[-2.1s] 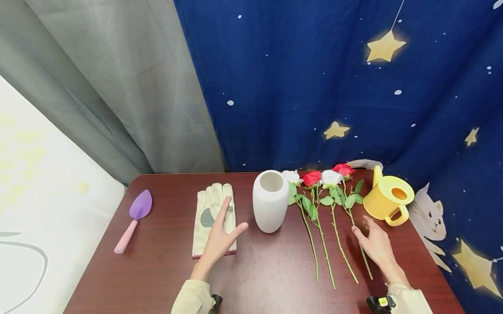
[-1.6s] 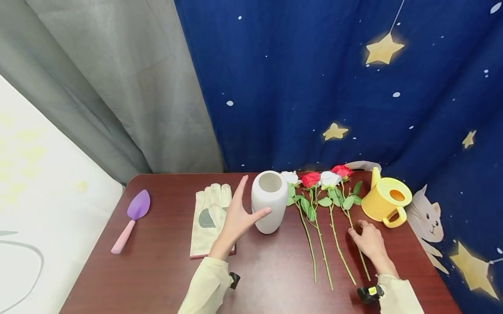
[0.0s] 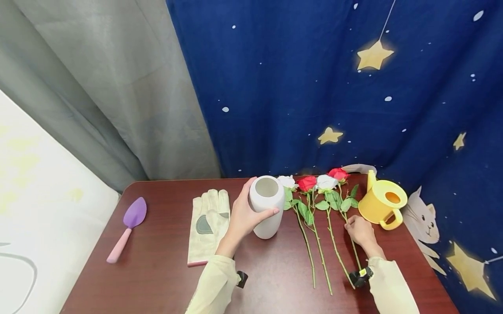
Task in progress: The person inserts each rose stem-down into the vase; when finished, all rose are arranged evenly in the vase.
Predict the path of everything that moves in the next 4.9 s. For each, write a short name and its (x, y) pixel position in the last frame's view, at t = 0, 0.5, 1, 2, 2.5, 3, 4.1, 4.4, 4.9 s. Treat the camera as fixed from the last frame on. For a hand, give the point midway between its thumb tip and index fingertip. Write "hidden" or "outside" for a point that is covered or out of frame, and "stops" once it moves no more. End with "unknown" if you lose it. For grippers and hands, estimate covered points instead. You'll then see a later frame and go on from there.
red rose: (346, 216) (352, 212) (355, 204) (371, 191) (374, 186) (369, 183) (344, 162) (333, 160) (316, 157)
right hand: (345, 227) (349, 222) (347, 213) (359, 195) (361, 189) (348, 180) (311, 166) (299, 167) (283, 171)

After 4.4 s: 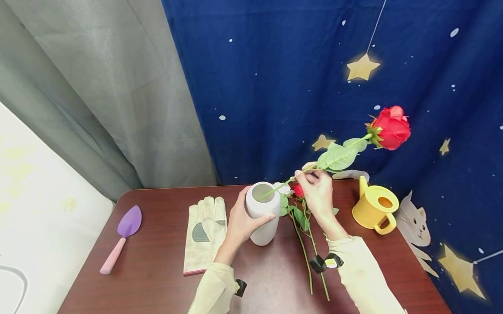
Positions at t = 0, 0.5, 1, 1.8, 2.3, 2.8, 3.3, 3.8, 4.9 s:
red rose: (327, 165) (311, 162) (268, 176) stops
white rose: (326, 238) (326, 238) (326, 238) (326, 238) (326, 238) (326, 238) (327, 225) (332, 227) (346, 216)
right hand: (295, 172) (279, 175) (268, 185) (327, 212) (331, 230) (324, 226) (320, 225) (324, 226) (338, 212)

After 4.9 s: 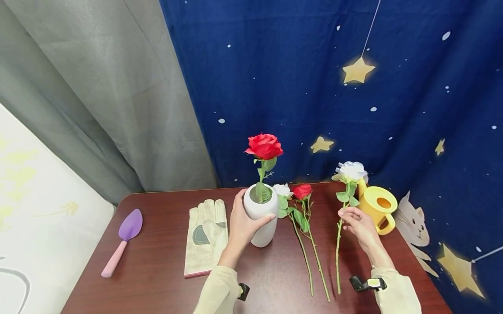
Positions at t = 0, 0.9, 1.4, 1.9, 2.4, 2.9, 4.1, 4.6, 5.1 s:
white rose: (342, 215) (354, 217) (358, 216) (362, 216) (364, 214) (366, 211) (355, 196) (353, 187) (342, 181)
left hand: (257, 202) (246, 207) (249, 208) stops
right hand: (337, 213) (349, 215) (353, 211) (356, 209) (357, 207) (361, 205) (357, 189) (354, 181) (340, 175)

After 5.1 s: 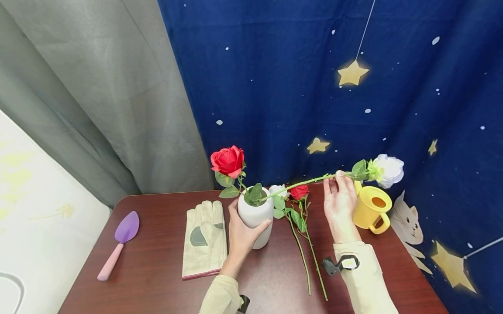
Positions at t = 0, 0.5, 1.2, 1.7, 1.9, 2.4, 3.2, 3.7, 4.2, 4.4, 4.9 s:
white rose: (339, 175) (329, 165) (292, 167) (265, 176) (256, 178) (243, 183) (244, 190) (248, 194) (252, 190) stops
right hand: (336, 174) (320, 164) (276, 173) (254, 185) (249, 189) (244, 194) (245, 198) (253, 195) (307, 192) (317, 200) (323, 221)

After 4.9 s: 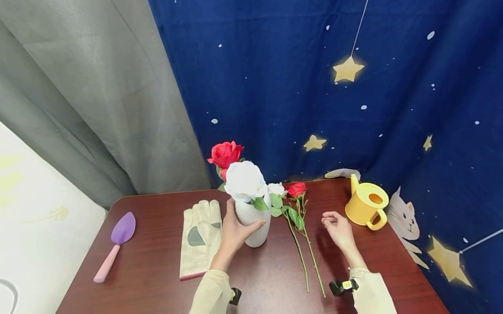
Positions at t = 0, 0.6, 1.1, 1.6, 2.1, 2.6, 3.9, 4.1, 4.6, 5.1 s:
red rose: (305, 229) (305, 229) (305, 229) (310, 228) (328, 216) (335, 205) (354, 195) (355, 193) (350, 183) (345, 173)
right hand: (320, 218) (308, 233) (301, 231) (307, 228) (323, 215) (332, 203) (348, 196) (349, 194) (346, 183) (342, 174)

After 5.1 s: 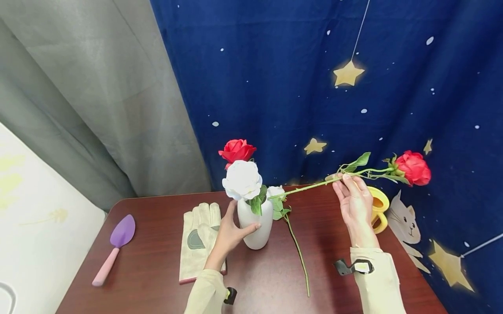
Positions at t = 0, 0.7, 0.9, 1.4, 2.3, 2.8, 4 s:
red rose: (346, 176) (334, 168) (334, 168) (319, 166) (294, 169) (281, 175) (273, 179)
right hand: (343, 177) (326, 169) (327, 169) (309, 169) (282, 175) (272, 181) (285, 201)

